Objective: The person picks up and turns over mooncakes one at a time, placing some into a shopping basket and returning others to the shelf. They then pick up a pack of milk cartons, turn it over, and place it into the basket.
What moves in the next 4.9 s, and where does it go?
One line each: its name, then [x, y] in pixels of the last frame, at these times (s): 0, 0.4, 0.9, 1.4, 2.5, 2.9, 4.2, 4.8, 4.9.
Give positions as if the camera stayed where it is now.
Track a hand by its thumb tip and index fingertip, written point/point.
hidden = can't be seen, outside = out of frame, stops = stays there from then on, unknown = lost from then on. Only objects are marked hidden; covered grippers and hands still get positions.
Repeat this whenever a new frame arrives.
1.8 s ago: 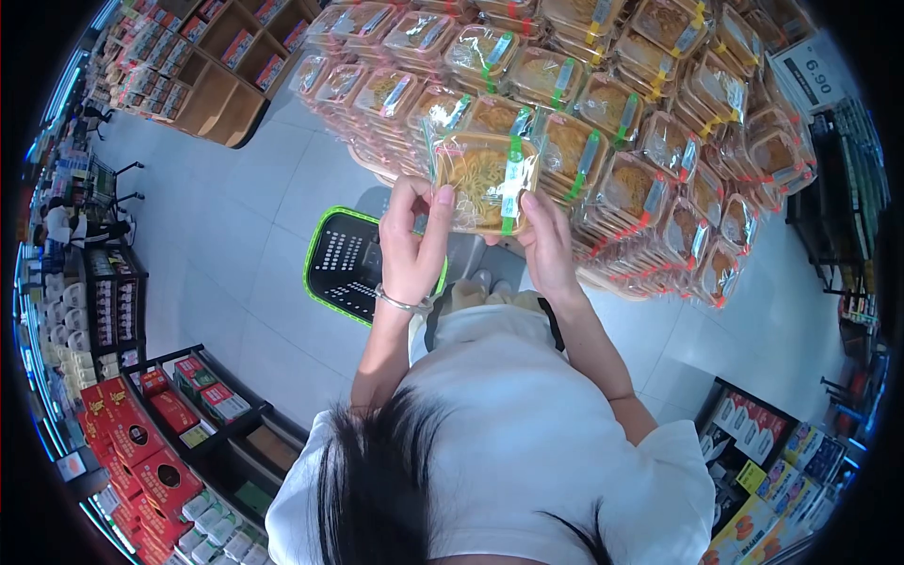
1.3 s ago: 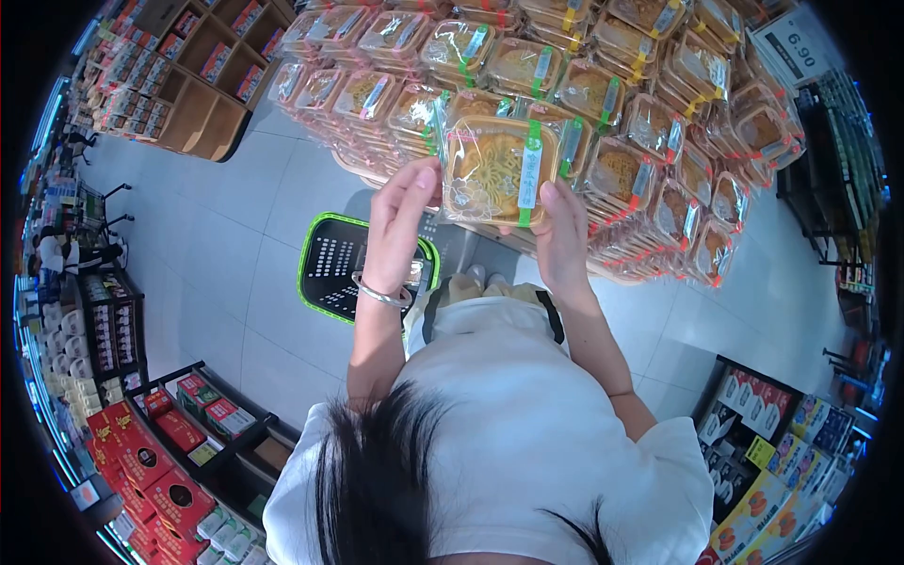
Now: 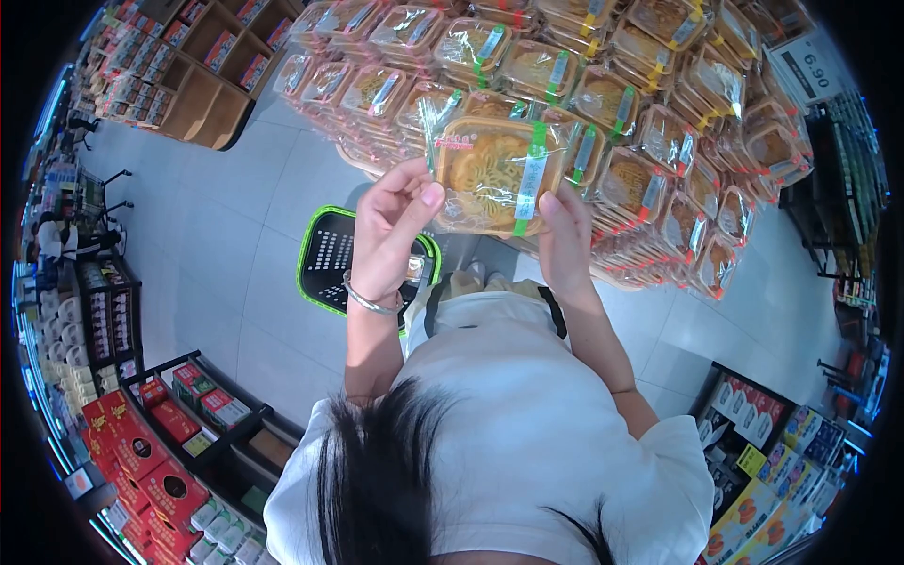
wrapped mooncake with green stripe: [494, 175] [492, 178] [492, 184] [497, 186] [516, 179] [522, 181] [521, 185] [504, 195] [499, 200]
left hand: [440, 190]/[444, 161] [438, 191]/[444, 164] [439, 196]/[446, 172] [442, 200]/[448, 178] [449, 227]/[449, 197] [461, 233]/[460, 219] [449, 220]/[446, 211] [427, 214]/[430, 203] [433, 215]/[436, 201]
right hand: [543, 196]/[525, 168] [542, 197]/[522, 171] [539, 199]/[516, 181] [541, 201]/[519, 187] [570, 195]/[549, 180] [575, 195]/[556, 173] [572, 210]/[550, 186] [559, 211]/[534, 197] [557, 213]/[532, 199]

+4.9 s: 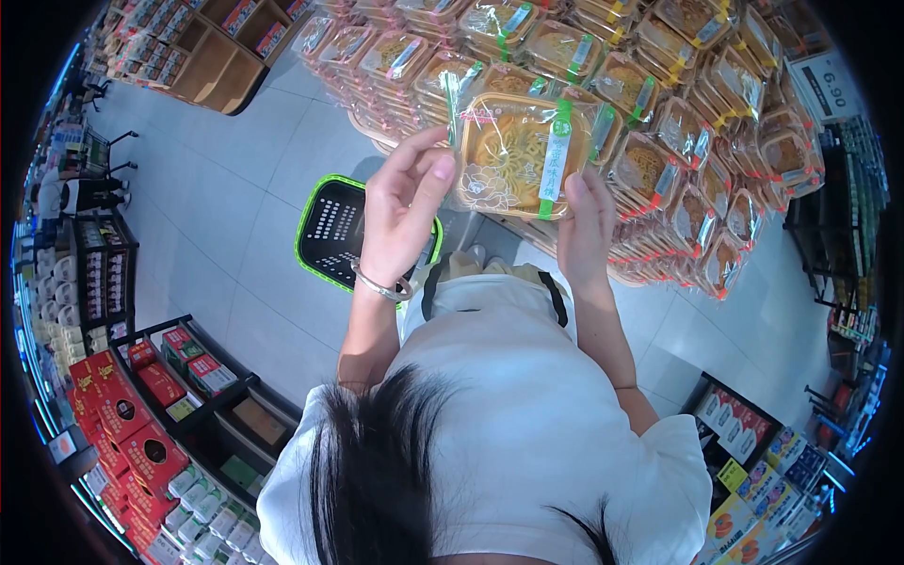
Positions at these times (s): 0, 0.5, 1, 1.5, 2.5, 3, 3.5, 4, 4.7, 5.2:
wrapped mooncake with green stripe: [518, 155] [506, 161] [498, 165] [499, 165] [417, 143] [397, 145] [428, 145] [465, 151] [480, 148] [487, 144]
left hand: [450, 161]/[453, 148] [461, 170]/[463, 163] [453, 173]/[460, 156] [454, 172]/[461, 155] [447, 145]/[474, 156] [437, 147]/[443, 166] [399, 130]/[444, 138] [413, 138]/[429, 144] [458, 177]/[458, 148] [454, 174]/[444, 136]
right hand: [575, 175]/[551, 160] [559, 183]/[537, 160] [549, 188]/[531, 155] [546, 187]/[533, 149] [563, 188]/[529, 156] [567, 170]/[530, 160] [517, 177]/[493, 164] [505, 175]/[489, 169] [524, 170]/[508, 185] [527, 169]/[509, 180]

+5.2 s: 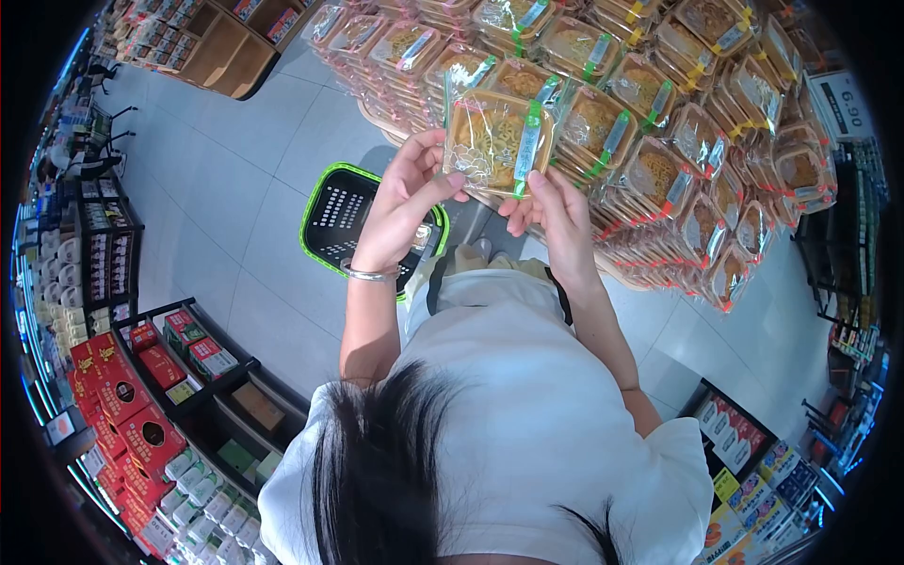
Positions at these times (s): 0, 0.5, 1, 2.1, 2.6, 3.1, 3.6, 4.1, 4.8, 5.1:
wrapped mooncake with green stripe: [421, 236] [421, 236] [421, 236] [421, 236] [421, 236] [421, 236] [421, 236] [422, 236] [390, 221] [372, 197]
wrapped mooncake with green stripe: [497, 143] [497, 144] [507, 90] [525, 85] [513, 82] stops
left hand: [461, 174]/[453, 134] [461, 172]/[455, 140] [465, 98]/[465, 88] [489, 90]/[484, 74] [458, 161]/[462, 159] [414, 233]/[416, 231] [402, 238]/[402, 243] [418, 239]/[416, 248] [385, 232]/[388, 237] [360, 220]/[363, 224]
right hand: [537, 172]/[518, 182] [532, 172]/[517, 181] [531, 144]/[519, 129] [525, 152]/[519, 125] [489, 191]/[473, 190] [428, 223]/[425, 227] [402, 224]/[401, 226] [423, 212]/[420, 213] [405, 225]/[404, 222] [398, 190]/[396, 195]

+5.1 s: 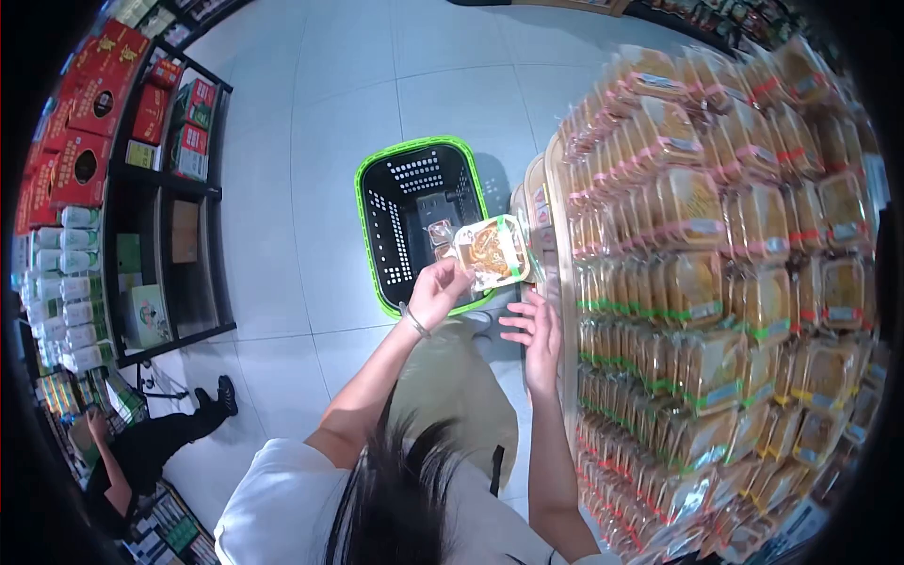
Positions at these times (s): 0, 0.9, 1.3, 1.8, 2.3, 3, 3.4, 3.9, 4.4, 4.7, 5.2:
wrapped mooncake with green stripe: [492, 251] [716, 517] [722, 511] [712, 473] [724, 498] [711, 504] [714, 500] [721, 391] [715, 274] [714, 285] [715, 287]
left hand: [469, 276]/[468, 283] [723, 522]/[738, 505] [730, 523]/[747, 490] [740, 475]/[731, 473] [737, 513]/[719, 540] [724, 524]/[735, 498] [700, 533]/[733, 489] [705, 411]/[718, 382] [708, 264]/[706, 264] [715, 272]/[711, 267] [716, 270]/[710, 257]
right hand: [542, 309]/[528, 297] [696, 543]/[692, 527] [701, 547]/[700, 527] outside/[726, 551] outside/[701, 556] [694, 547]/[686, 515] [699, 550]/[698, 515] [700, 507]/[690, 470] [690, 479]/[685, 447] [700, 427]/[713, 394] [660, 408]/[669, 373]

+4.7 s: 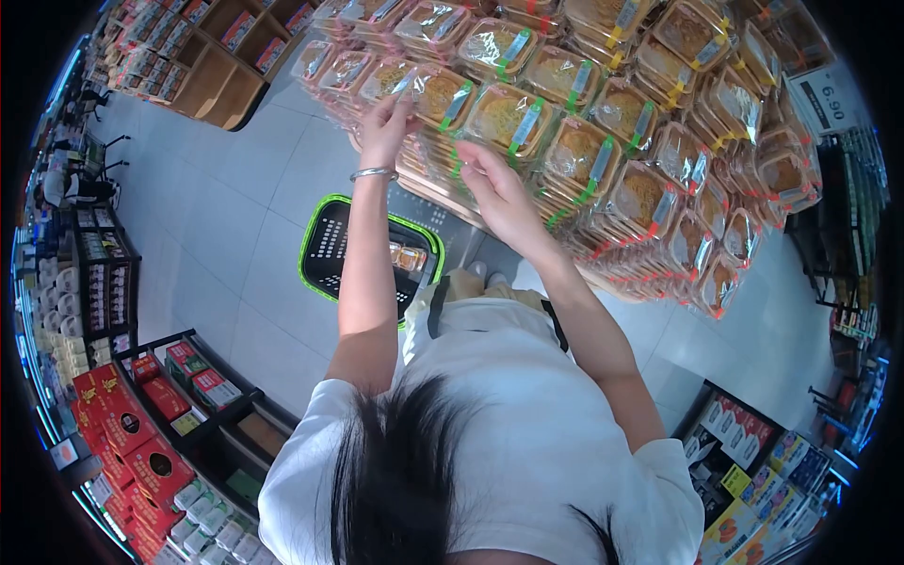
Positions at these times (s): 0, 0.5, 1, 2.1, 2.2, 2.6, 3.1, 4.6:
wrapped mooncake with yellow stripe: [411, 258] [411, 258] [411, 258] [411, 258] [411, 258] [411, 258] [411, 258] [371, 267]
left hand: [408, 101]/[414, 99] [407, 99]/[401, 99] [406, 101]/[404, 99] [429, 131]/[406, 101] [423, 146]/[400, 120] [432, 286]/[431, 279] [418, 268]/[418, 262] [376, 277]/[374, 281]
right hand: [465, 169]/[461, 145] [443, 193]/[445, 171] [454, 196]/[449, 181] [477, 203]/[467, 196] [471, 208]/[461, 201] [426, 256]/[421, 255] [416, 261]/[413, 263] [399, 253]/[397, 256]

